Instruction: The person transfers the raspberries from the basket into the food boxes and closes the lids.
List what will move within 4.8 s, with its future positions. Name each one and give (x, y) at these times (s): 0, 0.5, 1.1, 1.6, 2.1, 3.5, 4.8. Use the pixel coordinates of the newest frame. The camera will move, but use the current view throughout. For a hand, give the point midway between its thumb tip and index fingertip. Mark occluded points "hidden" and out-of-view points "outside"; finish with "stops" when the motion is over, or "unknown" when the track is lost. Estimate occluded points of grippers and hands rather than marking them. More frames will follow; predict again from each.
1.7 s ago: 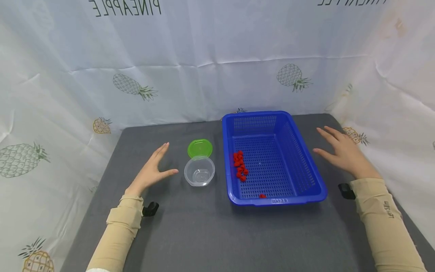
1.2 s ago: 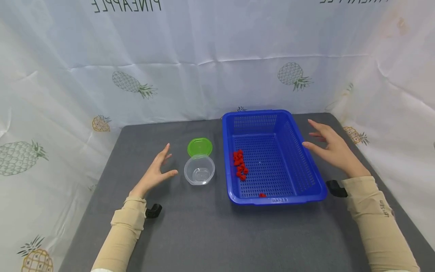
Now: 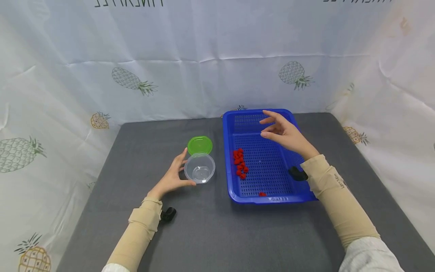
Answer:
red raspberry: (241, 150) (241, 150) (241, 150) (241, 150) (241, 150) (236, 144) (224, 127)
right hand: (264, 122) (248, 129) (241, 141) (240, 146) (240, 149) (238, 146) (225, 128)

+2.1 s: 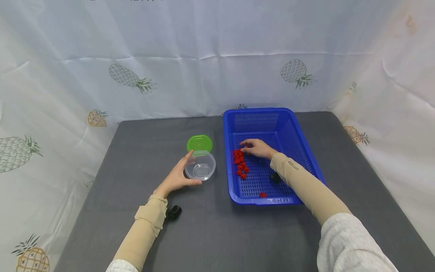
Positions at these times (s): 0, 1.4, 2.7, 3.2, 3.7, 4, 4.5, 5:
red raspberry: (239, 151) (237, 144) (226, 126) (208, 140) (198, 146) (196, 153) (197, 158) (198, 158)
right hand: (240, 148) (239, 146) (226, 127) (208, 141) (199, 149) (197, 154) (197, 161) (198, 160)

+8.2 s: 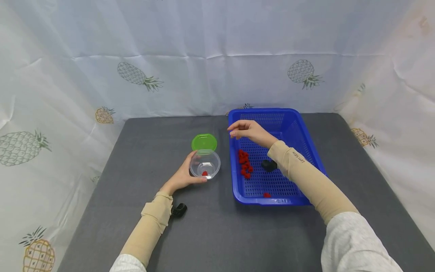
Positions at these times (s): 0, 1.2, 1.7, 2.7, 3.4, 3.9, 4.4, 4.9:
red raspberry: (245, 155) (245, 155) (245, 154) (247, 151) (244, 143) (234, 137) (218, 138) (204, 145)
right hand: (230, 133) (245, 153) (246, 155) (248, 151) (245, 143) (234, 138) (219, 138) (204, 145)

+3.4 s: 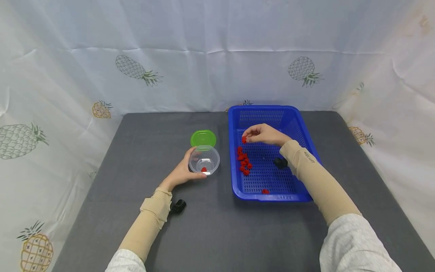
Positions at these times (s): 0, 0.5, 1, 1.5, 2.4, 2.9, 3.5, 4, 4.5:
red raspberry: (244, 140) (234, 134) (219, 135) (205, 141) (202, 151) (204, 155) (205, 158) (209, 159) (209, 159)
right hand: (245, 140) (235, 135) (219, 135) (205, 142) (202, 151) (204, 155) (205, 156) (205, 155) (202, 150)

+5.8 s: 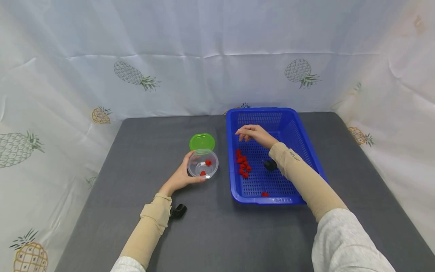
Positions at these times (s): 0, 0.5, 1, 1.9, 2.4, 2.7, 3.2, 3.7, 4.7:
red raspberry: (239, 152) (239, 152) (239, 152) (238, 151) (238, 150) (239, 149) (240, 148) (239, 147) (239, 138)
right hand: (238, 132) (237, 142) (238, 147) (240, 152) (241, 151) (241, 150) (240, 148) (240, 147) (241, 139)

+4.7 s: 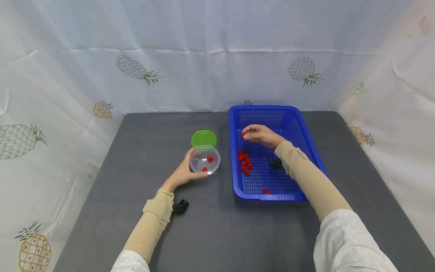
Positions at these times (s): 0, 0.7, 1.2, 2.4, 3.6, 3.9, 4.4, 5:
red raspberry: (243, 135) (240, 127) (238, 125) (216, 134) (202, 150) (203, 153) (201, 153) (203, 156)
right hand: (244, 136) (242, 126) (240, 124) (216, 133) (202, 150) (202, 154) (200, 153) (203, 156)

